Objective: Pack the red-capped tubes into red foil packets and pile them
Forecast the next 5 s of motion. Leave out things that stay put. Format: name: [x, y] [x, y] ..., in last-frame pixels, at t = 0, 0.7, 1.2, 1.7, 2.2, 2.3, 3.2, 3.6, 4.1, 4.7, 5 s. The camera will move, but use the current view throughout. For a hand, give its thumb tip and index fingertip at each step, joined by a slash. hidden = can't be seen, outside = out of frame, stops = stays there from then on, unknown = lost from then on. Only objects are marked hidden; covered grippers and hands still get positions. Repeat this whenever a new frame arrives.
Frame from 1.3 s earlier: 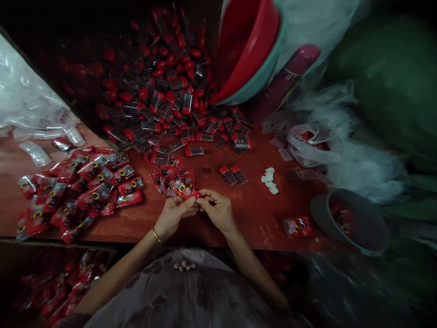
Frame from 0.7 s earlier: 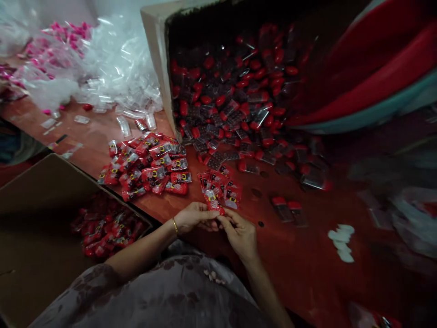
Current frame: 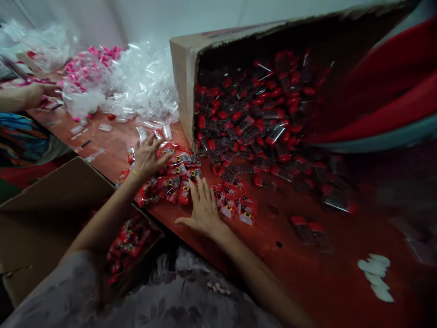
pile of filled red packets: [167, 175] [160, 182] [116, 219] [123, 233] stops
small bunch of filled red packets: hidden hidden [108, 169] [109, 163] [125, 167] [123, 177] hidden hidden hidden hidden hidden
small bunch of filled red packets: hidden [179, 157] [179, 157] [179, 157] [168, 160] [157, 167] [133, 188] [133, 188] hidden hidden hidden
red foil packet: hidden hidden hidden hidden hidden hidden [196, 168] [196, 166] [200, 166] [223, 182] [244, 197]
left hand: [175, 157]/[167, 145] [166, 159]/[169, 154] [112, 197]/[114, 192] [112, 164]/[105, 156] [133, 171]/[133, 168] [130, 183]/[131, 180] [168, 138]/[168, 133] [167, 138]/[166, 137] [148, 192]/[154, 189] [138, 212]/[141, 207] [238, 192]/[236, 207]
right hand: [177, 220]/[191, 182] [170, 198]/[180, 169] [136, 232]/[128, 205] [154, 179]/[159, 167] [160, 171]/[163, 159] [148, 183]/[150, 173] [185, 198]/[185, 194] [196, 170]/[197, 167] [192, 172]/[192, 172] [197, 172]/[196, 173] [245, 206]/[239, 207]

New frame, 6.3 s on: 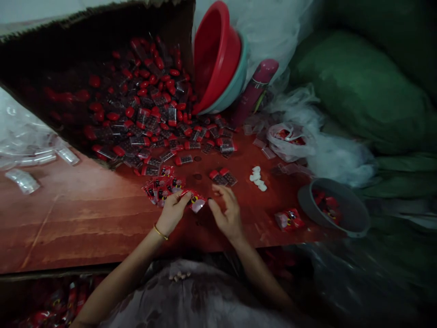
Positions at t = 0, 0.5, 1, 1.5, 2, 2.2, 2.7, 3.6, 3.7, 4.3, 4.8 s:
red foil packet: [195, 201] [194, 199] [190, 193] [183, 191] [185, 193] [185, 194] [177, 190] [175, 186] [177, 187] [170, 191] [93, 209]
red-capped tube: [218, 179] [218, 179] [218, 179] [218, 179] [206, 210] [199, 205] [191, 200] [186, 195] [186, 195] hidden hidden
left hand: [193, 192]/[195, 197] [198, 199]/[195, 205] [192, 195]/[192, 196] [182, 185]/[182, 191] [186, 191]/[186, 197] [188, 193]/[187, 192] [188, 192]/[189, 190] [185, 193]/[192, 197] [189, 196]/[192, 198] [184, 196]/[189, 201] [100, 211]/[92, 207]
right hand: [209, 200]/[207, 189] [200, 201]/[198, 207] [199, 193]/[195, 201] [219, 186]/[218, 181] [210, 205]/[204, 210] [207, 204]/[202, 206] [194, 203]/[188, 201] [190, 198]/[186, 200] [191, 197]/[186, 198] [181, 204]/[188, 207] [129, 175]/[125, 156]

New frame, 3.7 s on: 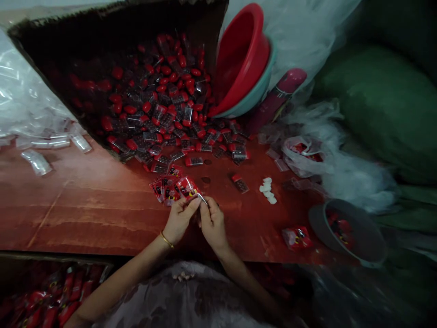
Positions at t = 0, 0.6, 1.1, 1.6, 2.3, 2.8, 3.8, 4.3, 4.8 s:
red foil packet: [188, 189] [182, 191] [100, 198] [101, 194] stops
red foil packet: hidden hidden hidden hidden hidden hidden hidden [176, 195] [187, 184]
left hand: [200, 200]/[201, 201] [196, 199]/[198, 204] [107, 201]/[99, 196] [130, 158]/[108, 147] [121, 160]/[117, 157] unknown
right hand: [201, 201]/[195, 201] [189, 206]/[196, 210] [140, 169]/[138, 150] [151, 158]/[141, 148] [178, 161]/[174, 152] [172, 168]/[164, 158] [186, 189]/[184, 180] [187, 194]/[182, 190] [190, 195]/[186, 199]

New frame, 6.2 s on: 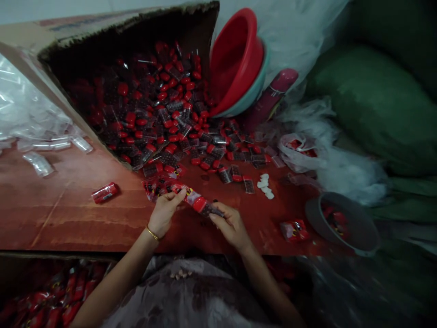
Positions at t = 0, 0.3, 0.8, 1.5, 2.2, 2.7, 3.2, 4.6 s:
red foil packet: [188, 194] [183, 192] [182, 185] [177, 185] [174, 185] [110, 190] [38, 210] [38, 210]
red-capped tube: [207, 208] [202, 210] [195, 199] [187, 195] hidden hidden hidden hidden
red-capped tube: hidden hidden hidden hidden [222, 173] [212, 181] [203, 187] [200, 206]
left hand: [188, 191]/[187, 195] [193, 196]/[191, 197] [191, 193]/[192, 195] [186, 190]/[190, 202] [188, 190]/[192, 191] [106, 188]/[120, 185] [180, 194]/[182, 188] [210, 215]/[205, 191]
right hand: [210, 214]/[208, 217] [204, 214]/[203, 219] [198, 206]/[194, 208] [194, 199]/[195, 203] [189, 198]/[188, 200] [209, 177]/[213, 171] [206, 191]/[205, 180] [198, 186]/[195, 189]

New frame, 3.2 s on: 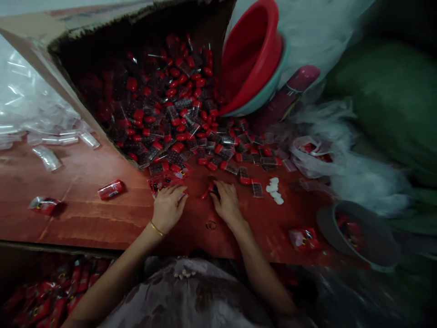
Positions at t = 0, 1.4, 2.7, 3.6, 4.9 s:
red-capped tube: [210, 190] [208, 210] [201, 203] [205, 210] [218, 194]
left hand: [186, 195]/[189, 189] [217, 218]/[212, 193] [209, 210]/[208, 206] [211, 216]/[211, 203] [186, 187]/[191, 180]
right hand: [212, 193]/[212, 181] [206, 188]/[201, 191] [208, 180]/[196, 193] [212, 200]/[210, 201] [192, 190]/[189, 191]

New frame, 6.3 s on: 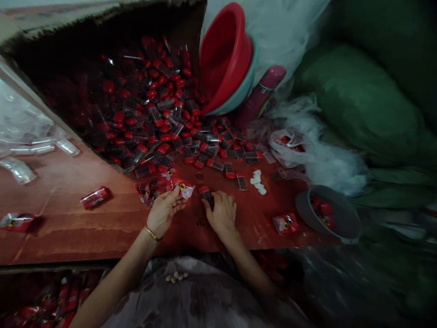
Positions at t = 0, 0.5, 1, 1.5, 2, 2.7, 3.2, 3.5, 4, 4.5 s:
red foil packet: [182, 190] [182, 192] [184, 195] [184, 191] [183, 187] [187, 182] [178, 183] [168, 190] [155, 195] [93, 195]
red-capped tube: [207, 196] [205, 216] [195, 219] [192, 200] [186, 198] [192, 199] [187, 195] [181, 199] hidden hidden
left hand: [182, 187]/[179, 193] [184, 188]/[182, 195] [186, 194]/[186, 198] [189, 197]/[186, 195] [190, 194]/[187, 191] [189, 196]/[189, 192] [186, 193]/[192, 196] [185, 191]/[188, 194] [166, 196]/[174, 195] [85, 194]/[111, 188]
right hand: [206, 197]/[211, 195] [209, 216]/[209, 214] [199, 213]/[199, 217] [201, 202]/[199, 203] [196, 198]/[199, 186] [199, 204]/[195, 216] [195, 201]/[195, 213] [189, 204]/[191, 217] [172, 204]/[174, 213] [234, 178]/[239, 173]

